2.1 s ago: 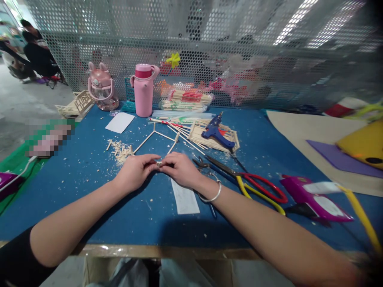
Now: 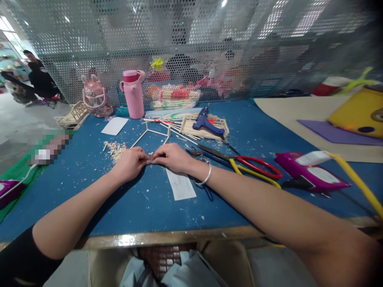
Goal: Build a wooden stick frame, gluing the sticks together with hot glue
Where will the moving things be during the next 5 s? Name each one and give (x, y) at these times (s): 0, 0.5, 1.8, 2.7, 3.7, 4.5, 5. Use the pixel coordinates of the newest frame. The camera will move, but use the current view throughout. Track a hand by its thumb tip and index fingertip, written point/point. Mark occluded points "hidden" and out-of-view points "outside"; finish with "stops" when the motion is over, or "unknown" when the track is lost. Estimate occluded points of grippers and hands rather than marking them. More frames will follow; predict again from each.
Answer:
left hand: (150, 161)/(150, 164) (150, 161)/(150, 164) (150, 161)/(150, 165) (150, 151)/(150, 163) (152, 150)/(152, 160) (153, 157)/(154, 159) (152, 158)/(153, 158)

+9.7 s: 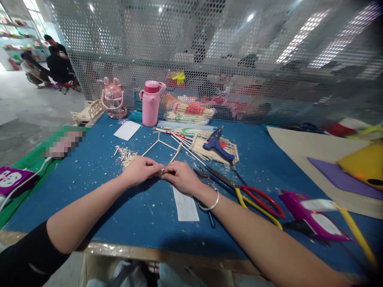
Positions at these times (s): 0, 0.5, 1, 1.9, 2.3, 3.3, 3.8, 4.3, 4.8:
short wooden stick: (162, 171) (161, 172) (171, 171) hidden hidden hidden hidden hidden (191, 181)
left hand: (163, 166)/(160, 175) (158, 183)/(162, 174) (160, 177)/(158, 177) (187, 204)/(180, 195) (187, 204)/(181, 193) (187, 203)/(180, 194) (186, 201)/(181, 192) (186, 201)/(180, 193) (186, 187)/(181, 188)
right hand: (161, 176)/(161, 178) (162, 174)/(161, 177) (177, 173)/(170, 167) (189, 182)/(189, 185) (189, 181)/(191, 185) (189, 182)/(191, 188) (189, 184)/(191, 188) (191, 183)/(192, 189) (192, 174)/(191, 183)

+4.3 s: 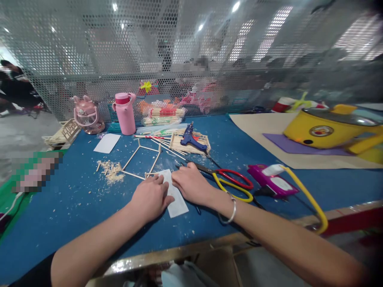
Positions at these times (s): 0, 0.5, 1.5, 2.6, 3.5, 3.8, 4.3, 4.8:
short wooden stick: hidden (169, 177) (138, 163) (148, 171) (144, 174) stops
left hand: (172, 197)/(166, 191) (167, 183)/(163, 186) (142, 165)/(142, 159) (142, 175)/(144, 175) (143, 176)/(143, 178) (144, 176)/(144, 175) (144, 176)/(143, 177) (142, 176)/(147, 163)
right hand: (173, 179)/(176, 185) (168, 171)/(170, 179) (139, 159)/(142, 165) (151, 170)/(151, 173) (146, 175)/(144, 177) stops

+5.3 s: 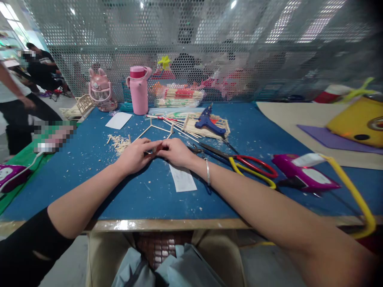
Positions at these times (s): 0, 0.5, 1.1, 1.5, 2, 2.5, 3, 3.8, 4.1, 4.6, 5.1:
short wooden stick: (155, 150) (154, 150) (156, 150) (155, 149) (160, 135) (174, 144) (182, 142) (180, 162) (179, 150) (182, 153) (176, 155)
left hand: (156, 154)/(162, 143) (154, 155)/(161, 141) (148, 151)/(159, 141) (152, 146)/(159, 145) (160, 131)/(163, 135) (177, 147)/(178, 148) (177, 149)/(177, 152) (177, 159)/(180, 164) (176, 149)/(173, 153) (183, 150)/(180, 159) (178, 162)/(178, 150)
right hand: (157, 153)/(154, 155) (155, 155)/(153, 152) (166, 153)/(158, 150) (159, 150)/(154, 152) (158, 143)/(157, 135) (173, 147)/(171, 138) (179, 145)/(173, 150) (185, 164)/(172, 142) (181, 156)/(180, 135) (177, 155)/(176, 152) (178, 154)/(178, 158)

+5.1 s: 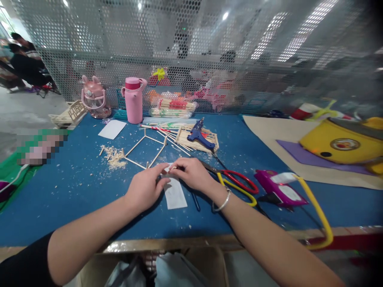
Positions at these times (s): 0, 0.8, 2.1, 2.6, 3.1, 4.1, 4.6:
left hand: (169, 179)/(170, 166) (170, 183)/(165, 152) (168, 182)/(168, 155) (167, 182)/(166, 160) (168, 183)/(167, 156) (168, 183)/(165, 153) (168, 182)/(165, 153)

